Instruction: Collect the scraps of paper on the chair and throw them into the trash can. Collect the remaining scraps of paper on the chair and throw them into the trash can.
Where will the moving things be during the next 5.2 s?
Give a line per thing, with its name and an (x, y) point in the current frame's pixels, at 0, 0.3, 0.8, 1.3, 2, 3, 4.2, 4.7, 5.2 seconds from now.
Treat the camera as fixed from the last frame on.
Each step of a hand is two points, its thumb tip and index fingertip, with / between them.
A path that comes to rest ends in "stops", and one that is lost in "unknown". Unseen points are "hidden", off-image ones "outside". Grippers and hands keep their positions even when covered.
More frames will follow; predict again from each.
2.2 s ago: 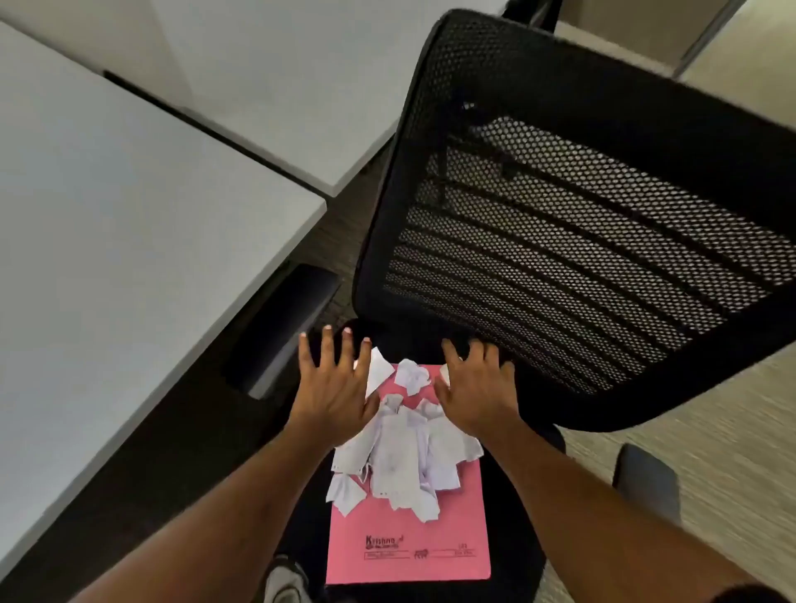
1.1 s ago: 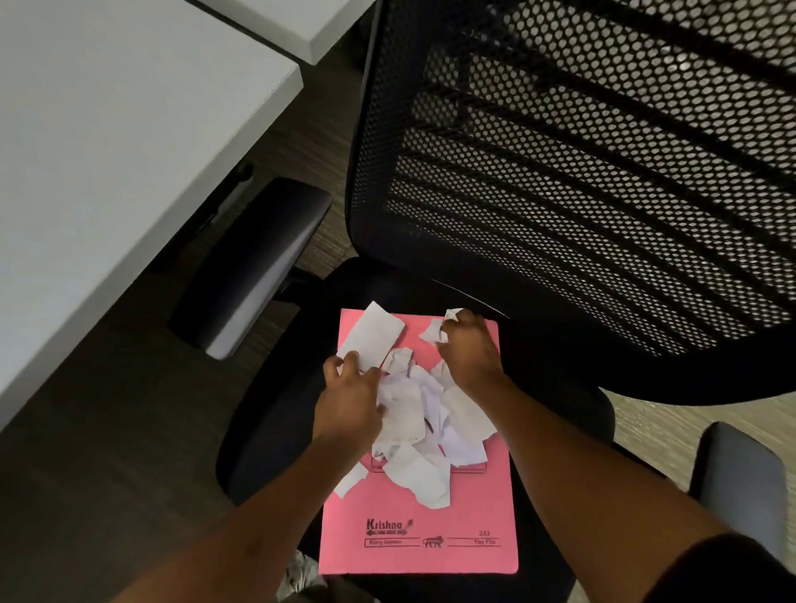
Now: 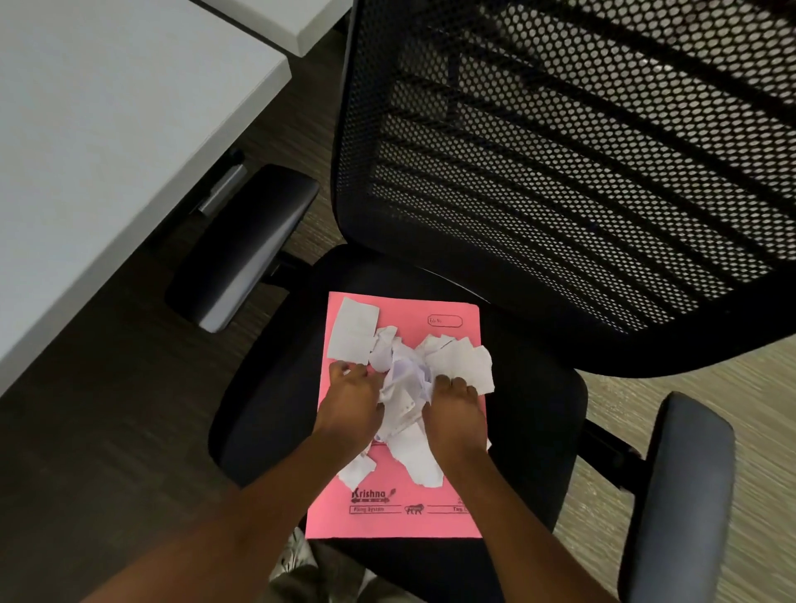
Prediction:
bunch of white paper scraps: (413, 379) (417, 376) (411, 374) (104, 561) outside outside hidden hidden hidden
bunch of white paper scraps: (417, 455) (417, 455) (417, 455) (417, 455) (417, 455) (417, 455) (417, 455) (417, 455) (417, 419)
left hand: (384, 394)/(383, 376) (385, 392)/(383, 375) (372, 396)/(369, 391) (154, 547)/(163, 544) outside outside (285, 559)/(252, 473) (413, 489)/(380, 401) (419, 454)/(414, 385)
right hand: (432, 398)/(440, 382) (440, 398)/(446, 386) (444, 391)/(449, 379) (174, 534)/(193, 519) outside outside (308, 500)/(331, 451) (401, 462)/(443, 402) (403, 435)/(424, 390)

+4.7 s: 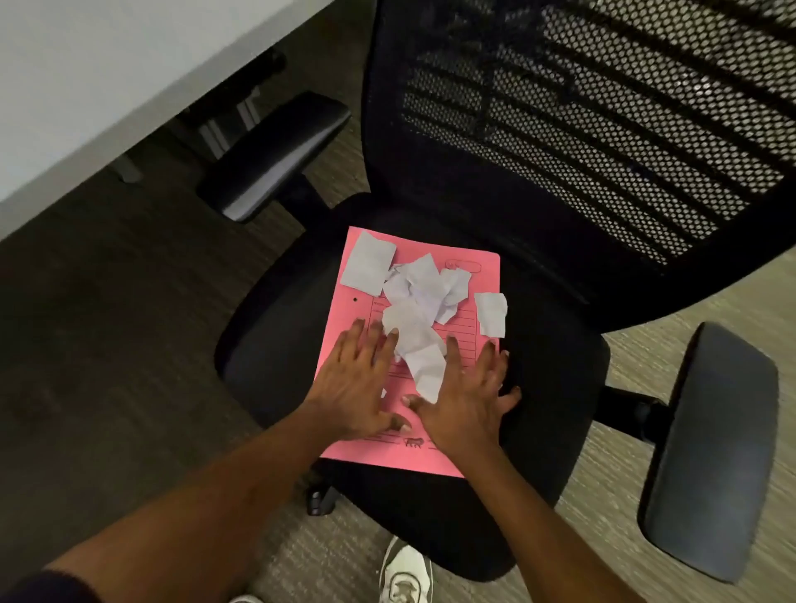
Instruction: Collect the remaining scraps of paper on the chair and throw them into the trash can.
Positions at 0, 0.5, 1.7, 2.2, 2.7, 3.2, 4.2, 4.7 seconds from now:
bunch of white paper scraps: (424, 361) (426, 345) (405, 343) (391, 341) (322, 331) outside outside outside
bunch of white paper scraps: (424, 290) (424, 290) (420, 283) (423, 291) (367, 293) outside outside outside
left hand: (416, 416)/(389, 330) (425, 390)/(426, 316) (391, 387)/(391, 363) (386, 367)/(383, 355) (332, 362)/(318, 349) outside outside outside
right hand: (405, 394)/(455, 335) (410, 369)/(436, 323) (408, 310)/(427, 270) (434, 301)/(442, 286) (371, 296)/(379, 267) (8, 497)/outside outside outside

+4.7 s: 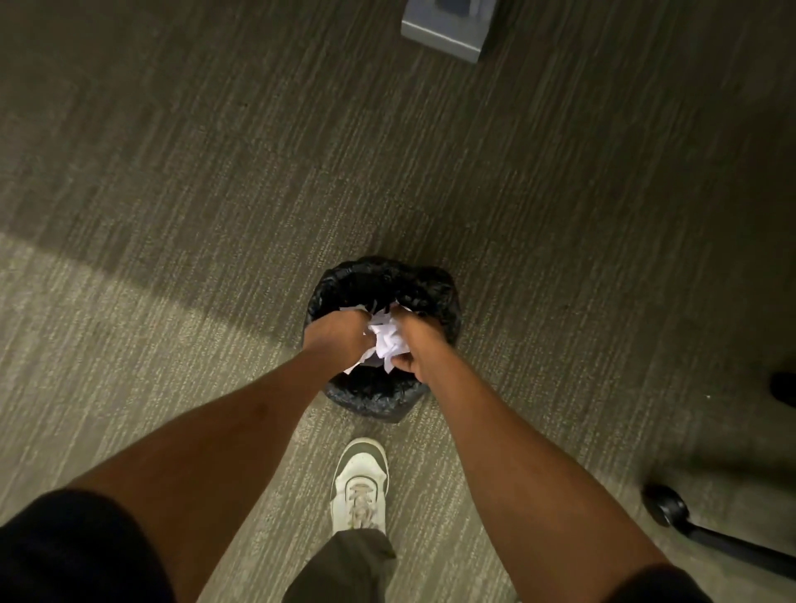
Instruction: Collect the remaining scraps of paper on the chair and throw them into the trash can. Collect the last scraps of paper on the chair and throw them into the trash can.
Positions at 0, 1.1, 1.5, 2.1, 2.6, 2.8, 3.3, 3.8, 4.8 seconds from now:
bunch of white paper scraps: (391, 338) (364, 302) stops
left hand: (373, 331)/(368, 321) (708, 413)/(747, 352) outside outside outside outside outside outside outside
right hand: (388, 303)/(393, 318) outside outside outside outside outside outside outside outside

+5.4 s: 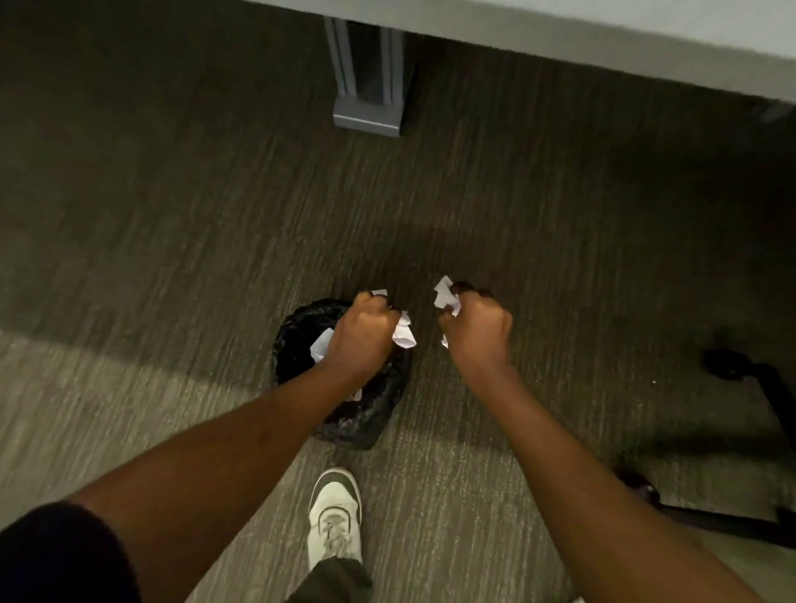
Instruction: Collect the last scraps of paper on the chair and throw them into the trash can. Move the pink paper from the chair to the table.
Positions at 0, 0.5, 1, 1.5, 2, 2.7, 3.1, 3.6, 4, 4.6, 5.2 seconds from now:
few white paper scraps: (399, 326) (335, 367) (376, 348) (376, 348) hidden hidden hidden hidden hidden hidden hidden
few white paper scraps: (445, 297) (354, 350) hidden hidden hidden hidden hidden hidden hidden hidden hidden
left hand: (379, 334)/(390, 324) (334, 376)/(331, 368) (362, 369)/(354, 358) (623, 370)/(628, 334) outside outside outside unknown
right hand: (449, 315)/(456, 303) (355, 362)/(362, 359) (391, 350)/(408, 344) (698, 379)/(733, 362) outside outside outside unknown

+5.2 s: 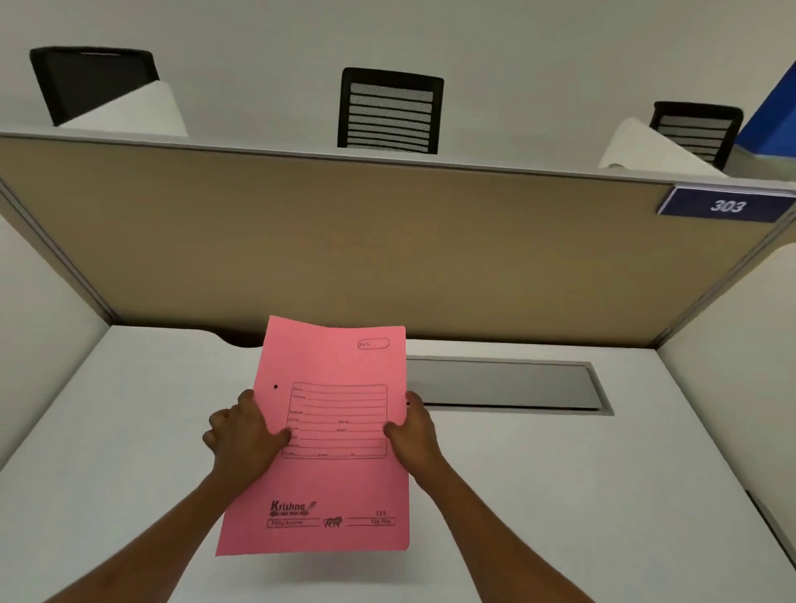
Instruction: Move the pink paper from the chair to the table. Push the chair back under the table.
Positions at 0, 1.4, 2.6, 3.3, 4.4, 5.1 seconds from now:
pink paper folder: (327, 435) (336, 413) (342, 366) stops
left hand: (291, 434)/(252, 405) (318, 399)/(301, 362) outside unknown
right hand: (390, 425)/(387, 400) (369, 402)/(394, 363) outside unknown

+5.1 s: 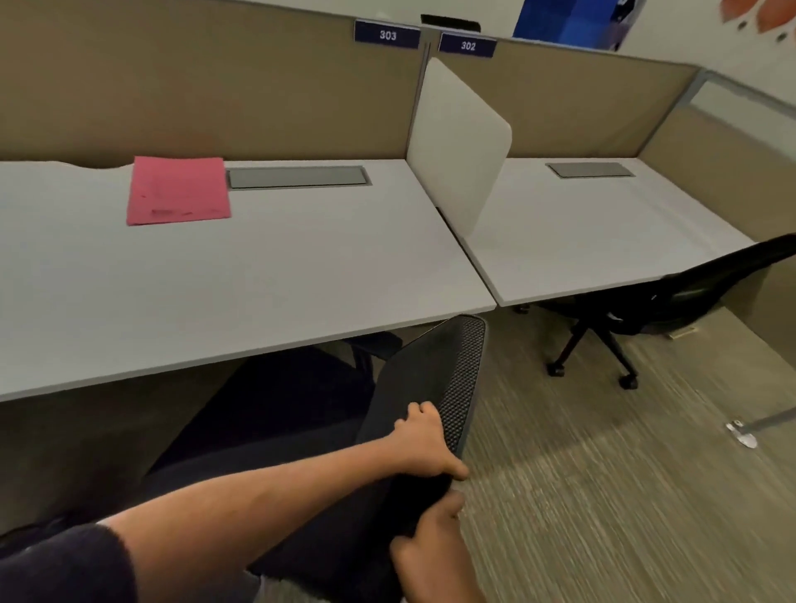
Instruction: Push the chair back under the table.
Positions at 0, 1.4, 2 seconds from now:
black mesh office chair: (348, 454) (148, 435) (153, 393)
left hand: (467, 474)/(430, 415) (143, 471)/(142, 435) (153, 390)/(146, 372)
right hand: (400, 533)/(441, 485) (219, 431)/(228, 425) (212, 362)/(221, 356)

